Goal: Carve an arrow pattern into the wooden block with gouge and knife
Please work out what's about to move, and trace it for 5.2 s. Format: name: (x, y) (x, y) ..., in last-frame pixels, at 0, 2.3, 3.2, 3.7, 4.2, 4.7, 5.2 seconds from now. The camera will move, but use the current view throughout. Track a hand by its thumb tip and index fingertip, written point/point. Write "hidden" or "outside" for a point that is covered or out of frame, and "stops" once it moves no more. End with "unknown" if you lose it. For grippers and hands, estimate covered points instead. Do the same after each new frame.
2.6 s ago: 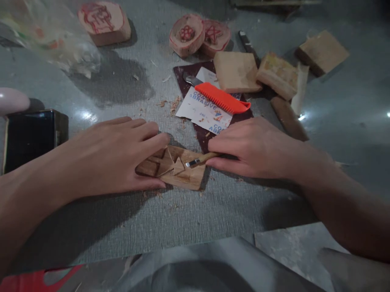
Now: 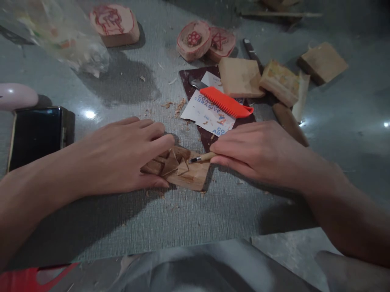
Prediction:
small wooden-handled gouge: (205, 157) (198, 167) (201, 171) (197, 172) (199, 174) (199, 175) (201, 171)
left hand: (164, 179)/(160, 158) (168, 191)/(180, 133) (169, 195)/(184, 131) (171, 194)/(184, 137) (172, 195)/(184, 133) (170, 194)/(183, 132) (180, 187)/(191, 137)
right hand: (210, 159)/(218, 160) (202, 170)/(218, 174) (206, 171)/(225, 176) (201, 173)/(218, 176) (203, 174)/(223, 177) (203, 176)/(220, 177) (205, 172)/(221, 173)

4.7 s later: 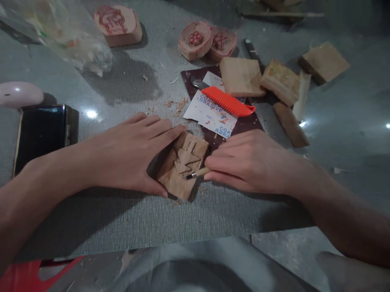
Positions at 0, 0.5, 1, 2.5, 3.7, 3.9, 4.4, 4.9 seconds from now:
left hand: (171, 192)/(184, 131) (181, 184)/(192, 135) (171, 193)/(187, 133) (175, 194)/(185, 132) (172, 194)/(188, 137) (172, 194)/(186, 134) (172, 188)/(183, 132) (170, 194)/(184, 131)
right hand: (204, 173)/(220, 174) (206, 170)/(222, 170) (200, 177)/(215, 178) (202, 171)/(219, 175) (200, 173)/(214, 175) (200, 174)/(213, 175) (201, 173)/(216, 175) (199, 175)/(212, 175)

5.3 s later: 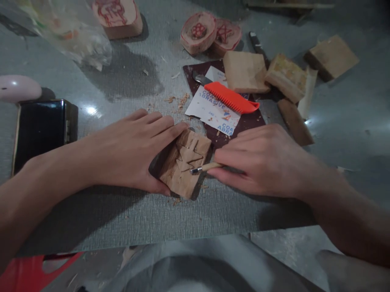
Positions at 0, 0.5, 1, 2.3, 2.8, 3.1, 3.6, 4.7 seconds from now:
small wooden-handled gouge: (207, 167) (208, 167) (209, 167) (204, 167) (203, 167) (203, 175) (203, 170) (196, 175)
right hand: (209, 167)/(228, 170) (209, 167)/(228, 170) (212, 166)/(232, 170) (206, 168)/(224, 170) (203, 172)/(221, 170) (205, 177)/(224, 178) (203, 173)/(221, 173) (198, 177)/(211, 175)

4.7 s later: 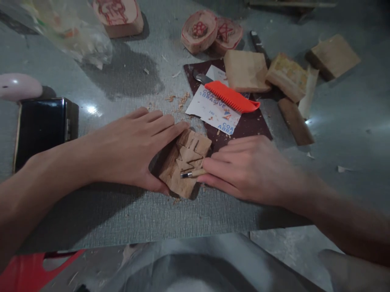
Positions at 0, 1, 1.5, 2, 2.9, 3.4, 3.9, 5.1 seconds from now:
small wooden-handled gouge: (196, 174) (199, 172) (198, 176) (198, 170) (203, 171) (206, 171) stops
left hand: (173, 187)/(186, 129) (173, 194)/(188, 131) (174, 193)/(188, 131) (172, 193)/(187, 129) (173, 194)/(187, 129) (173, 194)/(188, 130) (171, 194)/(189, 131) (170, 195)/(189, 132)
right hand: (198, 175)/(211, 174) (207, 171)/(210, 171) (212, 171)/(213, 180) (211, 168)/(213, 176) (213, 170)/(222, 176) (212, 175)/(225, 179) (214, 172)/(228, 177) (212, 173)/(226, 176)

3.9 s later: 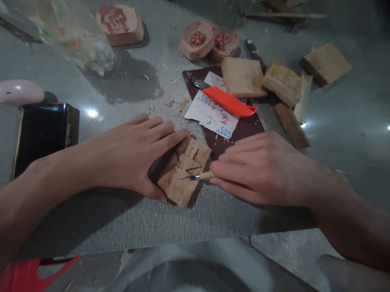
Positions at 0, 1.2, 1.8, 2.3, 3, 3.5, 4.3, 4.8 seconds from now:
small wooden-handled gouge: (205, 175) (206, 175) (202, 185) (200, 189) (203, 184) (204, 179) (204, 177) (201, 186)
left hand: (170, 198)/(188, 135) (169, 199)/(188, 136) (169, 196)/(188, 138) (169, 191)/(185, 136) (175, 190)/(189, 137) (171, 197)/(187, 135) stops
right hand: (212, 175)/(226, 180) (211, 177)/(224, 179) (207, 184)/(222, 186) (207, 186)/(222, 188) (208, 182)/(223, 184) (207, 180)/(223, 182) (208, 179)/(222, 181) (206, 184)/(220, 184)

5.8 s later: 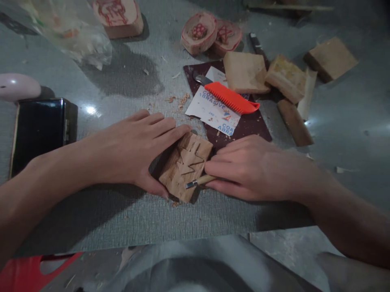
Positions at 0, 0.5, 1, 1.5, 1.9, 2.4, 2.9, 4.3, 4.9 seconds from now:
left hand: (169, 197)/(188, 135) (172, 198)/(189, 134) (172, 191)/(188, 131) (170, 194)/(189, 131) (170, 196)/(190, 132) (169, 185)/(187, 129) (173, 195)/(188, 134) (172, 196)/(188, 134) (171, 191)/(185, 132)
right hand: (207, 179)/(214, 179) (209, 178)/(213, 179) (208, 178)/(211, 178) (208, 176)/(211, 177) (207, 177)/(212, 178) (207, 177)/(224, 176) (202, 183)/(217, 183) (208, 172)/(219, 181) (209, 173)/(226, 178)

